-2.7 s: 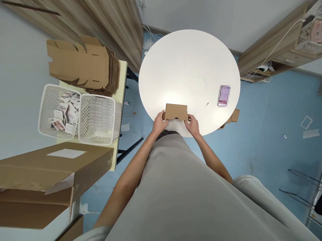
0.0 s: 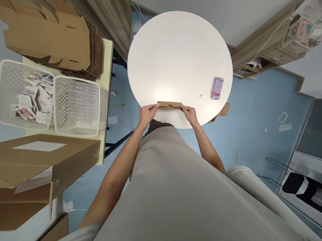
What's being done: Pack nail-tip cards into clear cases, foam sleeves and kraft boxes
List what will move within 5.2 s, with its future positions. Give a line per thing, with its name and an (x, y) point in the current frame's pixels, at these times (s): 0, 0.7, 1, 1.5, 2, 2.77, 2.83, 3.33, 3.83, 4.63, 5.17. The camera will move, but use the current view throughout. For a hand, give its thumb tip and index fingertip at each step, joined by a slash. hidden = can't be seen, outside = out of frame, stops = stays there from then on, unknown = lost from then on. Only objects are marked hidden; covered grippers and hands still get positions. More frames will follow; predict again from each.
small kraft mailer box: (170, 105) (169, 107) (167, 106) (141, 70) (141, 66) (187, 104) (192, 107) (235, 124) (234, 98) (220, 99) (224, 101)
left hand: (159, 104)/(158, 107) (161, 108)/(159, 105) (158, 108)/(159, 103) (138, 85)/(139, 79) (139, 84)/(140, 77) (175, 112)/(176, 104) (179, 114)/(181, 106) (216, 129)/(216, 123) unknown
right hand: (182, 104)/(180, 113) (180, 105)/(179, 109) (179, 105)/(177, 105) (160, 79)/(159, 79) (159, 82)/(158, 83) (194, 112)/(192, 112) (198, 114)/(196, 114) (230, 133)/(227, 131) (232, 104)/(229, 106) (220, 103)/(217, 104) (222, 109)/(221, 110)

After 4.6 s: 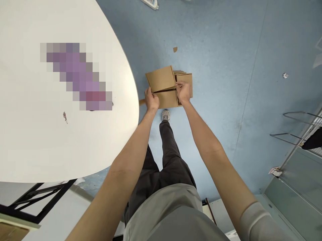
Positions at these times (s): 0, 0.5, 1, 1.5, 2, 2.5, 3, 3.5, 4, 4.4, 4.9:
small kraft mailer box: (161, 79) (164, 86) (164, 86) hidden hidden hidden hidden hidden hidden hidden hidden
right hand: (174, 80)/(174, 83) (180, 93)/(181, 93) (144, 155)/(148, 142) outside outside outside outside outside outside outside outside

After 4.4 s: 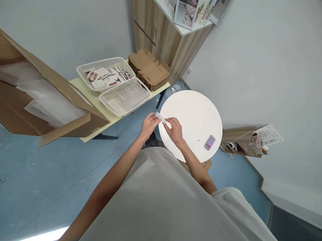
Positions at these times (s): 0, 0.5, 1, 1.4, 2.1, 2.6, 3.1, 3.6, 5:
clear hinged plastic case: (159, 117) (163, 123) (163, 125) (169, 119) (170, 116) (172, 107) (173, 106) (172, 104) hidden
left hand: (162, 119)/(155, 111) (165, 126)/(162, 116) (164, 127)/(163, 118) (163, 130)/(165, 116) (164, 128)/(165, 113) (166, 115)/(165, 107) (162, 103)/(161, 100) (152, 90)/(151, 89) (105, 91)/(103, 92)
right hand: (162, 122)/(162, 121) (164, 128)/(164, 122) (168, 129)/(165, 123) (180, 106)/(177, 113) (172, 115)/(171, 121) (173, 112)/(172, 117) (174, 112)/(173, 115) (177, 108)/(176, 111) unknown

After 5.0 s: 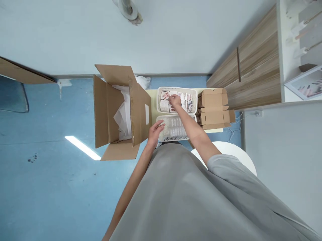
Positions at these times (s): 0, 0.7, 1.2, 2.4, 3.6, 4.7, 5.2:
card of pink nail tips: hidden (196, 148) (192, 176) (197, 186) (194, 183) (193, 180) (194, 179)
left hand: (164, 125)/(164, 121) (196, 147)/(194, 140) (193, 181)/(190, 172) (194, 187)/(192, 183) (190, 180)/(190, 173) (192, 189)/(191, 179) (194, 181)/(192, 174)

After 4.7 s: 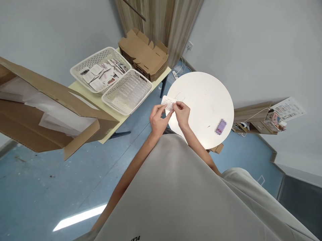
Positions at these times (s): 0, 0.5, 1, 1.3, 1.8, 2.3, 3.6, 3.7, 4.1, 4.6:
clear hinged plastic case: (179, 99) (179, 99) (179, 99) (179, 99) (179, 99) (178, 100) (177, 104) (177, 105) stops
card of pink nail tips: (169, 104) (169, 104) (172, 99) (176, 104) (176, 105) (174, 105) stops
left hand: (172, 109)/(167, 106) (167, 102)/(166, 104) (174, 105)/(173, 104) (176, 108)/(175, 104) (170, 104)/(171, 100) (169, 106)/(172, 101) (174, 105)/(173, 101) (174, 107)/(173, 101) (171, 109)/(170, 109) (171, 108)/(171, 108)
right hand: (172, 101)/(172, 104) (173, 100)/(172, 103) (174, 101)/(171, 101) (177, 101)/(175, 105) (176, 105)/(176, 107) (174, 107)/(176, 108) (182, 105)/(178, 107) (180, 106)/(178, 108) (177, 112)/(175, 114) (177, 111)/(175, 113)

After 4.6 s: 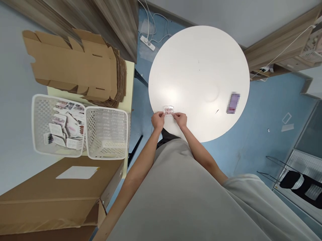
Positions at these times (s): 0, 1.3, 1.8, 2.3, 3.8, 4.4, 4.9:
clear hinged plastic case: (169, 110) (162, 90) stops
card of pink nail tips: (169, 110) (162, 90) stops
white foam sleeve: hidden hidden hidden hidden outside (179, 123) (217, 106)
left hand: (164, 113)/(164, 112) (141, 118)/(137, 114) outside (65, 197)/(67, 203) outside (178, 124)/(163, 113) (226, 99)/(214, 98)
right hand: (172, 113)/(172, 116) (159, 98)/(160, 100) (62, 194)/(68, 173) outside outside (216, 129)/(207, 129) (225, 116)/(220, 111)

